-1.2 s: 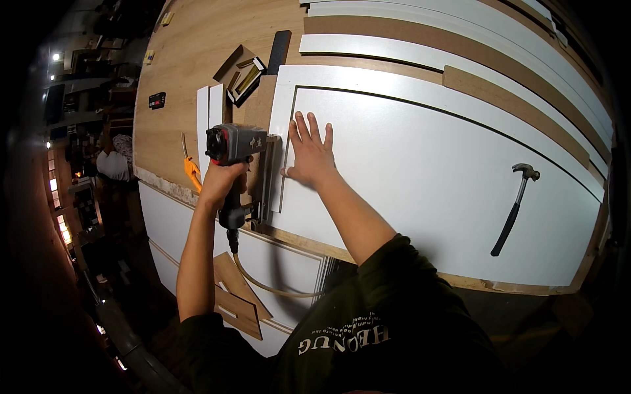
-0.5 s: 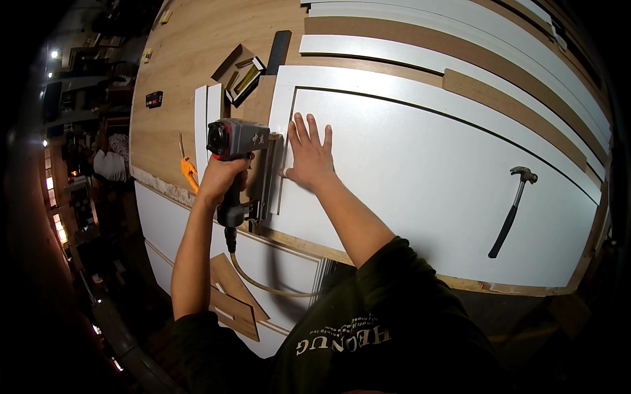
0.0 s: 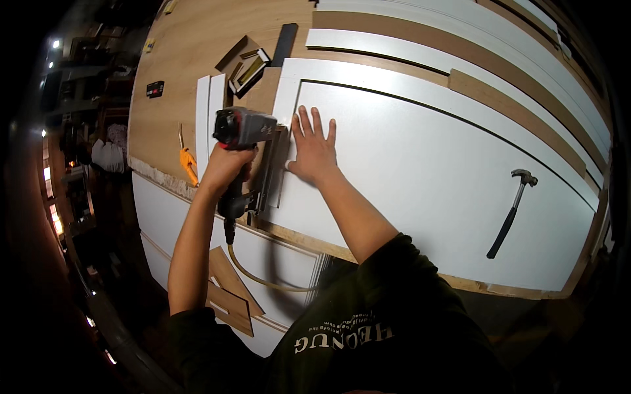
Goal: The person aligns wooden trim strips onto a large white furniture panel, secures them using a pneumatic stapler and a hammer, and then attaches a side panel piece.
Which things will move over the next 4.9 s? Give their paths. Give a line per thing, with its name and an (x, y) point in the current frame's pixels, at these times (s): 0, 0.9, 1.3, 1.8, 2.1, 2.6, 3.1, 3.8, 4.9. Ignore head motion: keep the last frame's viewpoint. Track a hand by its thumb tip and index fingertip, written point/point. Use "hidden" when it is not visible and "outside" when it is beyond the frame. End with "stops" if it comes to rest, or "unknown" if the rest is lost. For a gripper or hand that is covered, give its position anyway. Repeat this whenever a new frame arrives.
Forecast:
gray pneumatic stapler: (245, 156) (245, 226) (245, 226) (245, 233) (245, 224) (245, 204) (245, 205) (243, 237) (330, 274)
left hand: (255, 153)/(253, 153) (248, 226)/(247, 222) (249, 227)/(247, 223) (248, 235)/(246, 233) (249, 226)/(247, 223) (250, 204)/(249, 201) (250, 204)/(249, 200) (248, 239)/(245, 234) (333, 287)/(329, 278)

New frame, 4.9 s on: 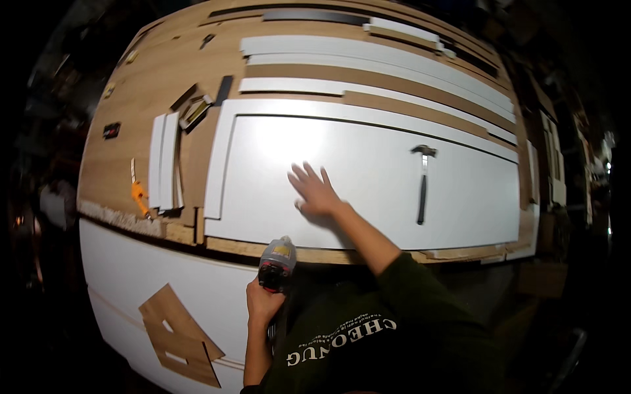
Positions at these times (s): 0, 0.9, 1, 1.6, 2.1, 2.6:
gray pneumatic stapler: (276, 274) (347, 205) (349, 208) (441, 215) stops
short white trim strip with brown back: hidden (539, 181) (539, 181) (537, 173) (517, 220) (520, 205)
left hand: (282, 286)/(276, 279) (360, 216)/(344, 191) (360, 216)/(344, 193) (444, 231)/(441, 207) (506, 234)/(497, 223) (504, 232)/(501, 213)
right hand: (297, 204)/(291, 175) (514, 215)/(523, 212) (518, 213)/(528, 211) (527, 190)/(531, 188) (511, 240)/(507, 242) (513, 204)/(515, 194)

